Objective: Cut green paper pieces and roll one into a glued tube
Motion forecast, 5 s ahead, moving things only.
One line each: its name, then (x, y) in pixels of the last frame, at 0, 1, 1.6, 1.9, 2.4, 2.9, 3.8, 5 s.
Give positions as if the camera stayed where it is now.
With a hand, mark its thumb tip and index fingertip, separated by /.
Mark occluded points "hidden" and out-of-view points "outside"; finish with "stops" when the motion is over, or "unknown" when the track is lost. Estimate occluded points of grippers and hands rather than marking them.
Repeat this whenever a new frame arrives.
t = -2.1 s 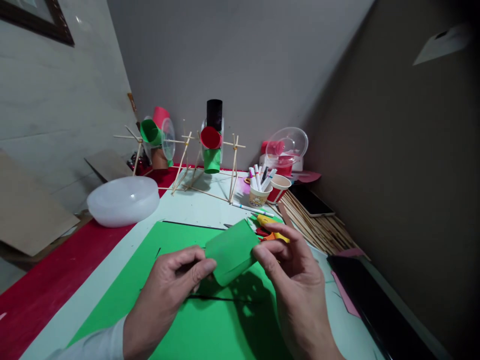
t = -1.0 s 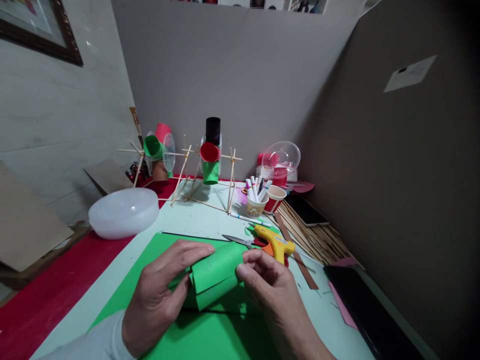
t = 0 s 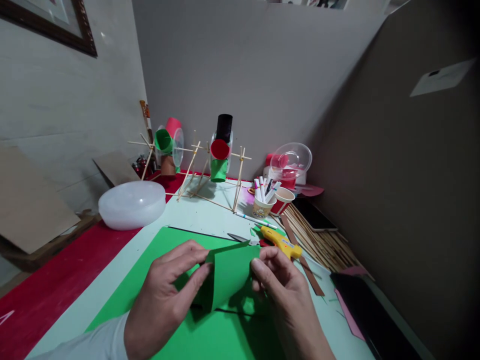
green paper piece: (231, 273) (226, 264) (217, 302) (215, 301) (217, 297) (216, 301) (212, 298) (209, 290)
left hand: (208, 262)/(216, 263) (202, 294)/(237, 276) (218, 260)/(218, 252) (223, 265)/(212, 289) (217, 267)/(209, 289) (215, 265)/(203, 290) (211, 258)/(200, 278) (215, 258)/(209, 269)
right hand: (253, 257)/(256, 263) (245, 273)/(239, 243) (237, 270)/(238, 254) (239, 276)/(240, 256) (239, 283)/(225, 277) (238, 285)/(222, 278) (231, 281)/(230, 297) (258, 261)/(238, 252)

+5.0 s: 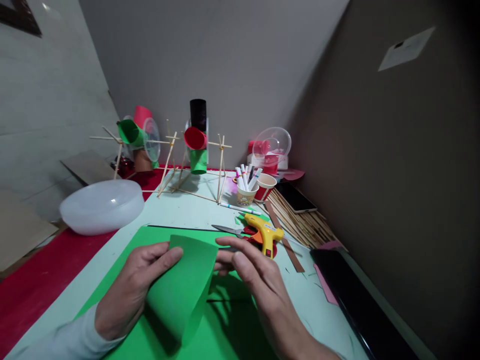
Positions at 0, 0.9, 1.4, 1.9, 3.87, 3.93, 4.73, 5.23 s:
green paper piece: (185, 285) (165, 300) (178, 281) (171, 299) (152, 300) (152, 300) (153, 302) (160, 309)
red-handled scissors: (242, 234) (242, 234) (241, 234) (242, 230) hidden hidden hidden (212, 290)
yellow hot glue gun: (265, 232) (265, 232) (265, 232) (294, 246) (280, 251) stops
left hand: (191, 253)/(187, 264) (188, 247)/(173, 273) (186, 250)/(181, 260) (179, 258)/(153, 279) (160, 256)/(135, 288) (160, 256)/(135, 288) (163, 256)/(121, 283) (169, 265)/(141, 290)
right hand: (231, 250)/(215, 244) (240, 237)/(232, 243) (263, 242)/(254, 247) (259, 236)/(252, 229) unknown

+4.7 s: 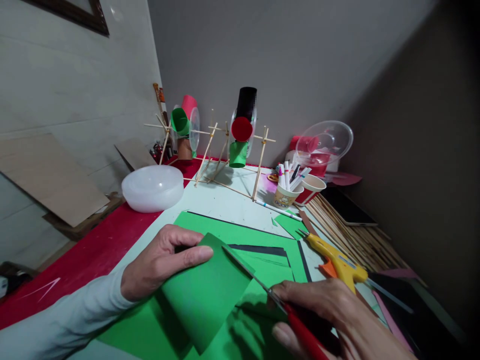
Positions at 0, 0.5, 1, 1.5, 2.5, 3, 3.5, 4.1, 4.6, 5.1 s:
green paper piece: (209, 292) (212, 299) (216, 309) (216, 309) (218, 294) (231, 291) (237, 284) (245, 284) (239, 266) (240, 265)
red-handled scissors: hidden (270, 296) (268, 301) (268, 299) (269, 249) (279, 250) stops
left hand: (216, 247)/(178, 264) (220, 256)/(192, 274) (225, 266)/(191, 277) (226, 267)/(191, 276) (223, 257)/(207, 273) (228, 256)/(207, 274) (229, 263)/(220, 246) (227, 290)/(232, 241) (229, 269)/(218, 251) (226, 261)/(206, 265)

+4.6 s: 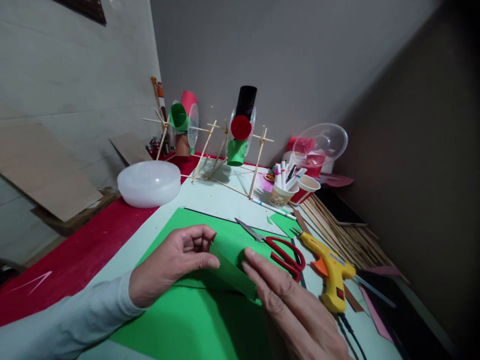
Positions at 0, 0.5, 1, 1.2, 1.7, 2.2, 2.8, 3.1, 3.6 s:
green paper piece: (235, 260) (236, 259) (239, 266) (241, 266) (246, 259) (244, 259) (244, 256) (242, 260) (236, 262)
left hand: (225, 263)/(214, 246) (222, 256)/(202, 260) (225, 269)/(203, 271) (227, 261)/(204, 270) (221, 250)/(223, 254) (223, 256)/(214, 281) (222, 254)/(216, 262) (220, 250)/(218, 264) (221, 247)/(212, 256)
right hand: (275, 303)/(245, 274) (277, 263)/(273, 263) (248, 272)/(261, 287) (251, 268)/(260, 281) (261, 259)/(266, 275) (258, 263)/(266, 280) (256, 270)/(263, 290) (253, 268)/(264, 288) (246, 272)/(258, 295)

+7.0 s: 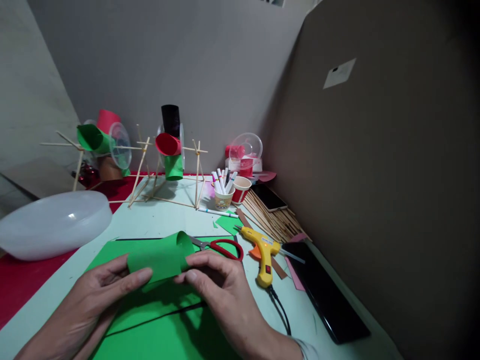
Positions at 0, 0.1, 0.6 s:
green paper piece: (160, 257) (155, 256) (133, 238)
yellow hot glue gun: (262, 248) (262, 248) (255, 239)
left hand: (158, 284)/(153, 257) (158, 282)/(158, 252) (130, 246)/(142, 230)
right hand: (182, 271)/(181, 267) (187, 263)/(185, 247) (258, 249)/(267, 255)

